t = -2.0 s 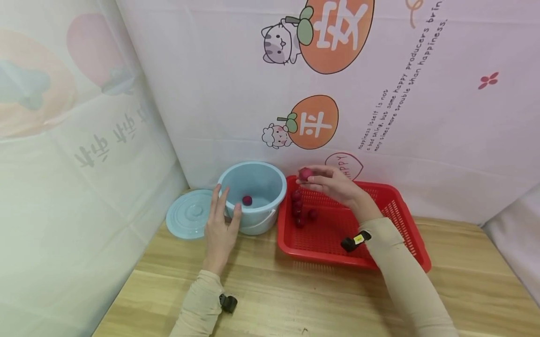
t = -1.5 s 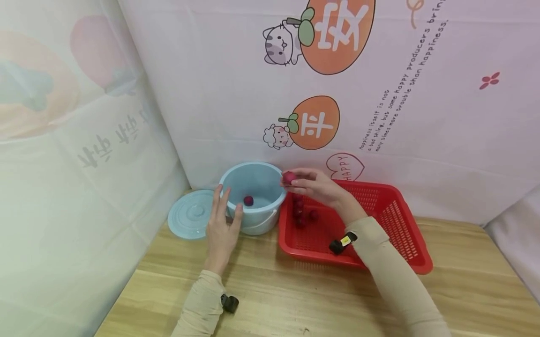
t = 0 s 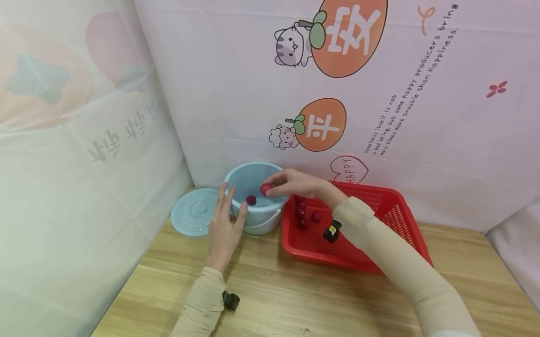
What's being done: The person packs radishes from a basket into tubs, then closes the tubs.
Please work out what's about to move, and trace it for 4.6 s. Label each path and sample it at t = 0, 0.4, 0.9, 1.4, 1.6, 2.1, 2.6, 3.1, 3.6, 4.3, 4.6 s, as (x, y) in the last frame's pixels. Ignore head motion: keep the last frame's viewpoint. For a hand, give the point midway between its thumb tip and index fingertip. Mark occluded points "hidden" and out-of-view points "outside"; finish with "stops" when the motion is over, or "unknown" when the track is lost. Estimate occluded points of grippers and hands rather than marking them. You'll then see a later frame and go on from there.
small red radish: (266, 189) (263, 194) (262, 195) (262, 201) hidden hidden hidden hidden hidden hidden hidden
right hand: (270, 191) (268, 198) (267, 199) (266, 197) (266, 196) (267, 195) (269, 192) (270, 191) (273, 190) (305, 184) (320, 189)

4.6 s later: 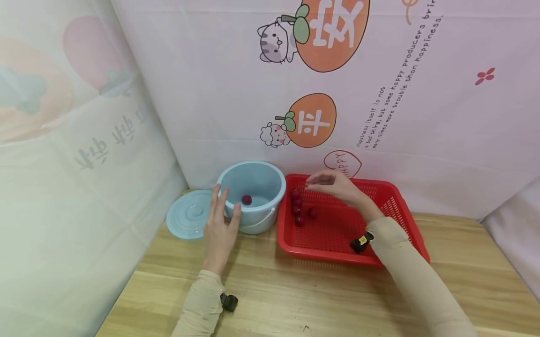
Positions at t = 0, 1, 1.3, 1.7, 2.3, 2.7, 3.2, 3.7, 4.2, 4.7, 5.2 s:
small red radish: (313, 213) (313, 213) (311, 211) (311, 210) (309, 202) (306, 183) (295, 171) (277, 171) (267, 175) (260, 184) (259, 190)
right hand: (313, 185) (315, 213) (314, 213) (314, 212) (312, 205) (309, 185) (299, 172) (282, 172) (272, 175) (264, 188) (262, 193)

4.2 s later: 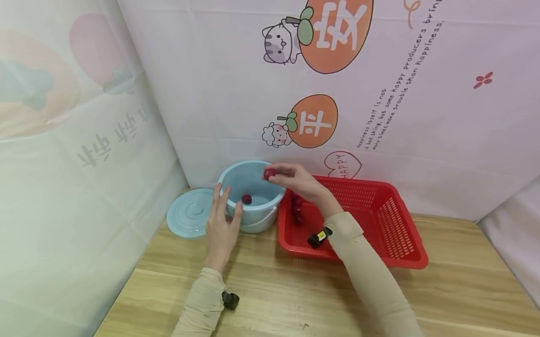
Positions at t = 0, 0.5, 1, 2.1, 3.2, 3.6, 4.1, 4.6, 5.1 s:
small red radish: (269, 174) (262, 184) (261, 189) (256, 196) stops
right hand: (273, 175) (266, 187) (264, 193) (262, 190) (269, 180) (270, 181) (293, 177) (306, 188) (300, 206)

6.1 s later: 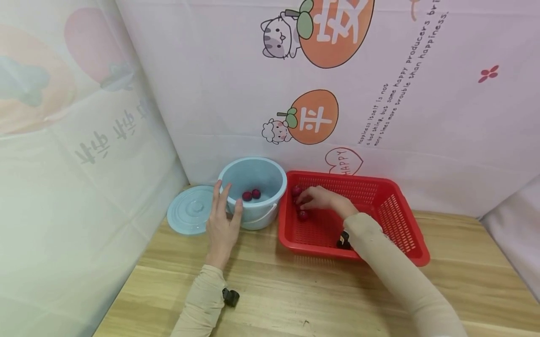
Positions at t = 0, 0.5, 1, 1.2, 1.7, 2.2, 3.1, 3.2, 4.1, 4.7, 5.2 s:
small red radish: (300, 205) (300, 205) (301, 201) (300, 192) (305, 160) (283, 165) (261, 178) (259, 180) (255, 193) hidden hidden
right hand: (304, 207) (301, 208) (301, 201) (303, 189) (310, 159) (290, 164) (268, 176) (266, 179) (261, 193) (260, 190) (264, 184)

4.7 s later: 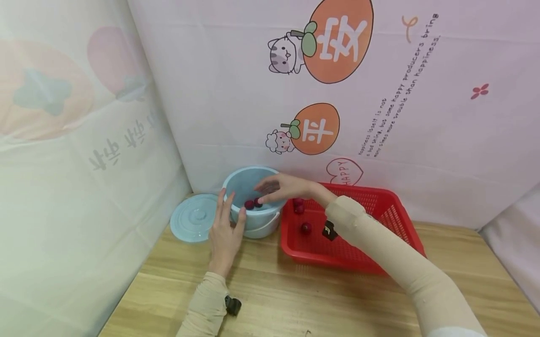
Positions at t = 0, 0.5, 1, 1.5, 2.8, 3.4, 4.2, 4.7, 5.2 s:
small red radish: (305, 228) (305, 228) (305, 228) (305, 228) (305, 228) (306, 228) (302, 213) (300, 188) (292, 176)
right hand: (263, 197) (268, 191) (272, 187) (274, 187) (307, 214) (309, 229) (304, 215) (304, 188) (297, 175)

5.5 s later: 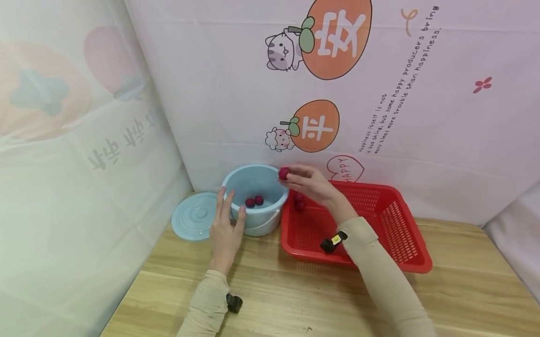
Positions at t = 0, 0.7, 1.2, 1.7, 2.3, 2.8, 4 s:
small red radish: (284, 173) (270, 181) (262, 192) (262, 196) (265, 206) stops
right hand: (290, 173) (276, 181) (267, 193) (266, 197) (264, 191) (267, 191) (286, 174)

